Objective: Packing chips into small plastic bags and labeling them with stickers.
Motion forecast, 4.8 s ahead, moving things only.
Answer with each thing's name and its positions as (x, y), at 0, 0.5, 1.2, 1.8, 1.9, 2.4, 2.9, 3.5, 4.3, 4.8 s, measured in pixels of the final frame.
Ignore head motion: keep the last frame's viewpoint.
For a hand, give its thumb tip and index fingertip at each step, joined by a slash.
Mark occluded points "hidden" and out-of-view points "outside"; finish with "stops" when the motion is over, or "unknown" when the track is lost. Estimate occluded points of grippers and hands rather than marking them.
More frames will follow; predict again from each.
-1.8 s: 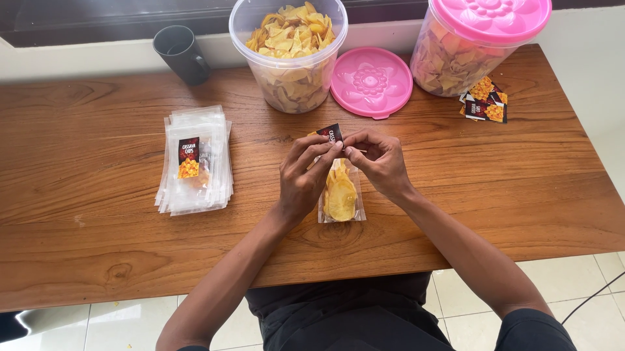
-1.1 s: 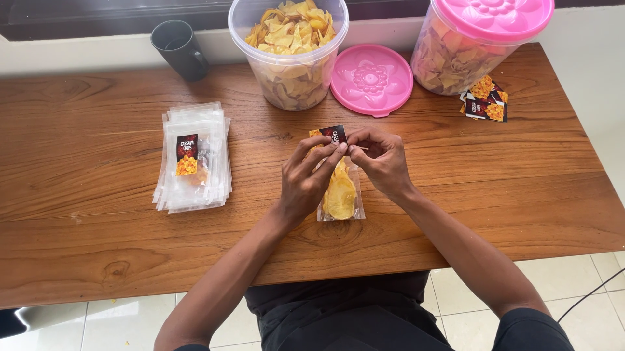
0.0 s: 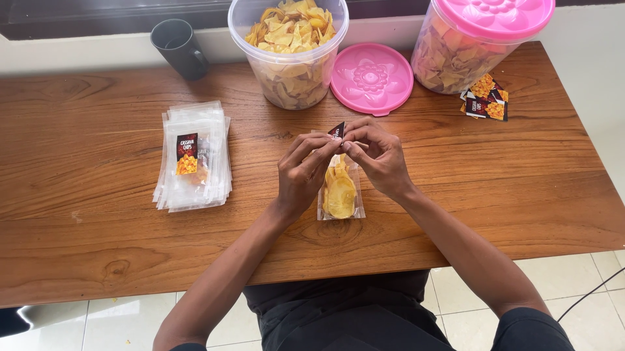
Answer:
cassava chips sticker: (336, 132) (337, 131) (345, 137) (347, 140) (346, 140) (337, 141) (331, 134) (331, 135) (327, 131) (332, 132)
white sticker backing paper: hidden hidden hidden hidden hidden hidden (355, 133) (519, 87) (497, 80) (497, 80)
left hand: (335, 146)/(342, 140) (336, 147)/(341, 141) (342, 150)/(346, 148) (341, 152)/(344, 150) (340, 151)/(343, 150) (337, 149)/(337, 149) (314, 135)/(316, 137) (314, 137)/(315, 140) (319, 141)/(319, 142) (342, 156)/(344, 155)
right hand: (344, 144)/(342, 142) (342, 145)/(340, 143) (344, 149)/(346, 146) (346, 153)/(349, 150) (346, 153)/(348, 151) (339, 154)/(342, 148) (364, 135)/(369, 136) (537, 93)/(531, 90) (350, 155)/(347, 145) (344, 146)/(347, 144)

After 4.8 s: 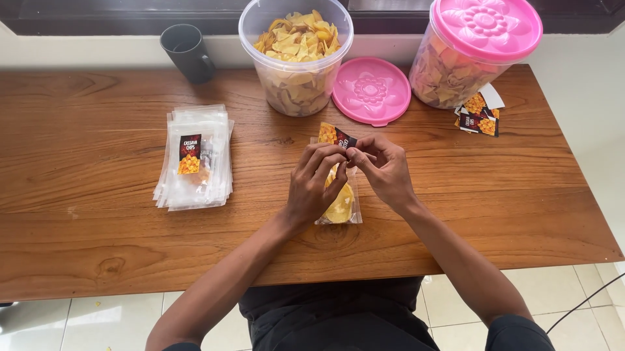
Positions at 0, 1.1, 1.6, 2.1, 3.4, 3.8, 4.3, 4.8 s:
cassava chips sticker: (337, 137) (341, 187) (339, 188) stops
left hand: (345, 161)/(348, 160) (341, 212)/(337, 204) (328, 203)/(335, 203) (327, 205)/(337, 204) (332, 212)/(339, 211) stops
right hand: (348, 151)/(350, 149) (339, 169)/(342, 170) (338, 168)/(342, 171) (338, 166)/(342, 169) (339, 167)/(345, 168) (339, 167)/(345, 170) (342, 147)/(341, 128) (327, 164)/(330, 134)

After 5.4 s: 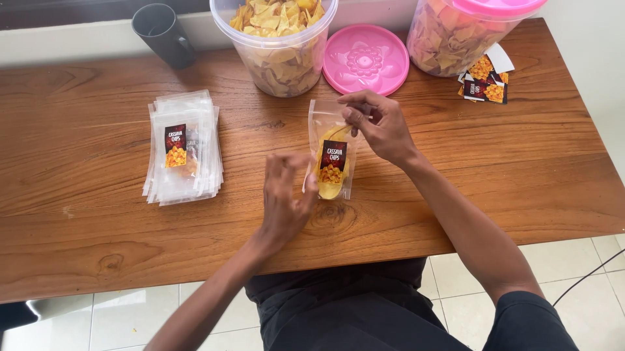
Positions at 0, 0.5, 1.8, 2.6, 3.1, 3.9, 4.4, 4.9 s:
clear zip bag filled with chips: (333, 151) (325, 130) (324, 138) (327, 139) (315, 136) (323, 139) (324, 143) (318, 140)
cassava chips sticker: (333, 162) (328, 142) (325, 149) (327, 151) (318, 147) (324, 151) (326, 155) (318, 152)
left hand: (314, 176)/(317, 159) (329, 124)/(328, 123) (305, 126)/(320, 143) (320, 128)/(326, 143) (305, 122)/(312, 148) (310, 127)/(318, 152) (325, 131)/(323, 150) (289, 126)/(309, 152)
right hand: (343, 111)/(339, 99) (333, 125)/(333, 107) (340, 110)/(331, 130) (327, 119)/(333, 138) (316, 172)/(315, 131) (338, 118)/(336, 136) (334, 117)/(333, 137) (324, 137)/(325, 137)

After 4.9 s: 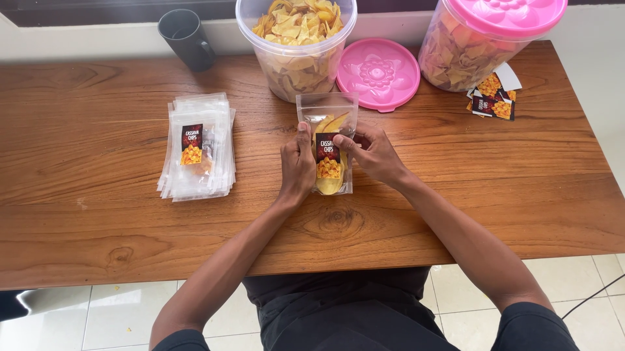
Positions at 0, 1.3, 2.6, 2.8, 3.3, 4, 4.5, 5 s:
clear zip bag filled with chips: (329, 144) (302, 163) (101, 65) (87, 71) (96, 60) (108, 61) stops
cassava chips sticker: (328, 156) (303, 170) (94, 61) (84, 67) (93, 57) (102, 57) stops
left hand: (302, 130)/(319, 156) (293, 189)/(275, 149) (160, 212)/(165, 209) (171, 214)/(176, 211) (167, 215)/(174, 211) (195, 215)/(215, 199) (236, 204)/(237, 199) (222, 207)/(225, 200)
right hand: (335, 142)/(336, 142) (329, 133)/(320, 127) (122, 63)/(124, 42) (95, 83)/(90, 55) (107, 86)/(89, 69) (247, 148)/(229, 143) (218, 174)/(197, 174) (206, 195)/(200, 174)

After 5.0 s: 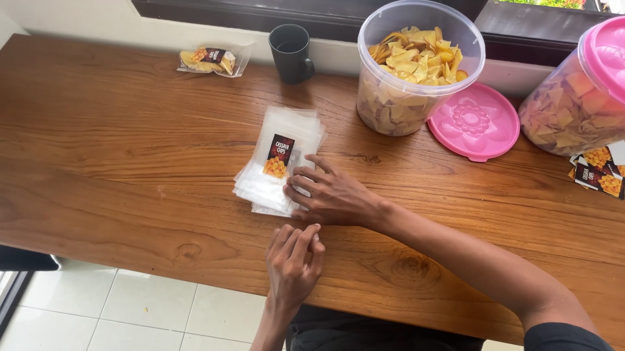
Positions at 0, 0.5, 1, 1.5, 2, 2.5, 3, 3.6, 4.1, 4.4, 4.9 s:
empty clear zip bag with label: (280, 159) (289, 164) (358, 181) (408, 179) (418, 191) (400, 172) (401, 163) (407, 158) (405, 168) (403, 173) (422, 191)
left hand: (314, 234)/(319, 227) (283, 229)/(290, 224) (320, 225)/(313, 210) (422, 172)/(410, 153) (433, 181)/(422, 164) (443, 189)/(430, 194) (441, 198)/(424, 198) (436, 198)/(427, 209) (442, 194)/(430, 207) (448, 203)/(435, 219) (397, 197)/(429, 156)
right hand: (292, 215)/(288, 190) (300, 204)/(300, 203) (389, 220)/(385, 213) (462, 229)/(460, 232) (462, 170)/(455, 163) (435, 205)/(436, 188) (439, 201)/(433, 195) (436, 205)/(447, 217) (455, 194)/(458, 205) (450, 198)/(445, 195) (460, 208)/(459, 190)

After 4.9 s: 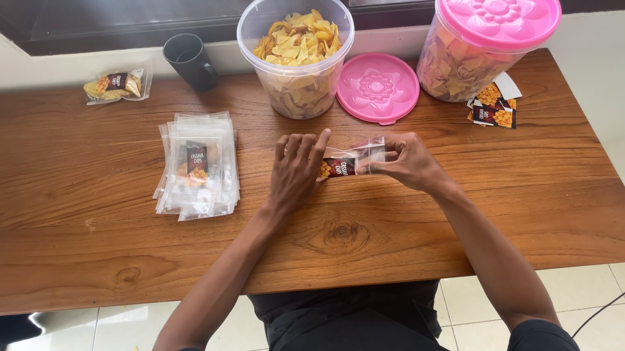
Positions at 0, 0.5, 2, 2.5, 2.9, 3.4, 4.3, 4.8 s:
empty clear zip bag with label: (339, 163) (340, 164) (315, 170) (315, 171) (315, 171) (311, 167) (318, 166) (320, 169)
yellow cassava chip: hidden hidden hidden hidden hidden (290, 18) (322, 133) (324, 155)
left hand: (320, 174)/(326, 130) (352, 178)/(338, 134) (338, 164)/(306, 152) (339, 167)/(304, 152) (338, 167)/(304, 152) (334, 163)/(298, 150) (339, 169)/(305, 139) (342, 170)/(307, 138)
right hand: (357, 170)/(357, 154) (358, 172)/(353, 156) (313, 59)/(313, 57) (289, 61)/(296, 56) (276, 63)/(288, 56) (293, 28)/(298, 26) (326, 131)/(327, 128) (323, 135)/(318, 140)

